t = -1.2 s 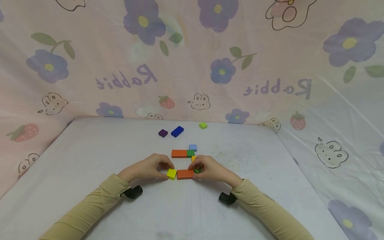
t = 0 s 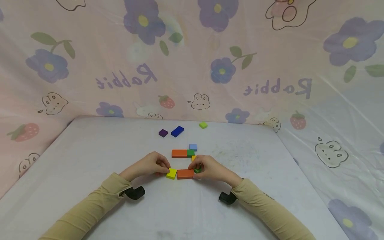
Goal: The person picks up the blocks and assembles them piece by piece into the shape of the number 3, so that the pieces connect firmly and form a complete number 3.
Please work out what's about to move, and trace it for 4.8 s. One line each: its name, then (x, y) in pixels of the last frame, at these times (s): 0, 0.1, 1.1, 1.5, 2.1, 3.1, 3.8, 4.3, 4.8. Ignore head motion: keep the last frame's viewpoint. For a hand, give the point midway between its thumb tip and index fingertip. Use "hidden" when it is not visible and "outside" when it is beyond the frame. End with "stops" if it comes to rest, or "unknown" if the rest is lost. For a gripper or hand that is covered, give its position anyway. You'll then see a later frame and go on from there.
right hand: (192, 175) (192, 175) (200, 141) (208, 122) (213, 119) (208, 123) (205, 125) stops

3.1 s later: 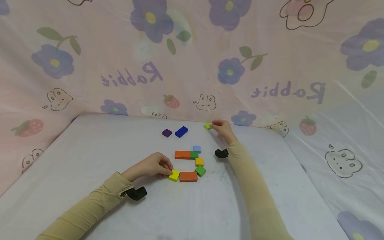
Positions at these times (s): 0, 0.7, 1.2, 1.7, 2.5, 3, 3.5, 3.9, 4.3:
lime green square block: (208, 126) (207, 126) (206, 127) (206, 128) (206, 130) (204, 130) (197, 133) (194, 137) (194, 138)
right hand: (213, 124) (210, 126) (208, 127) (208, 128) (207, 129) (205, 131) (198, 133) (195, 136) (194, 138)

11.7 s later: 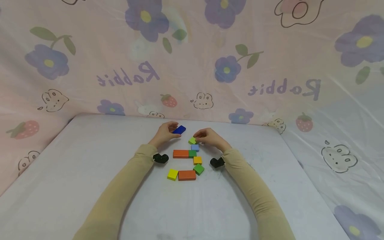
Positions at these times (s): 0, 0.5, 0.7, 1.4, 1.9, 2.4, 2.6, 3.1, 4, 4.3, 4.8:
dark blue rectangular block: (179, 130) (179, 130) (180, 131) (180, 130) (181, 132) (180, 134) (180, 138) stops
left hand: (181, 129) (181, 130) (180, 131) (181, 132) (181, 132) (181, 135) stops

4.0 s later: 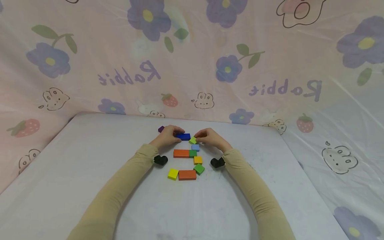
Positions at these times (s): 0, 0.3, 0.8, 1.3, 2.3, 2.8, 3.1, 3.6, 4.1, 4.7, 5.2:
left hand: (185, 137) (185, 137) (184, 137) (179, 135) (163, 129) (163, 130) (164, 130) stops

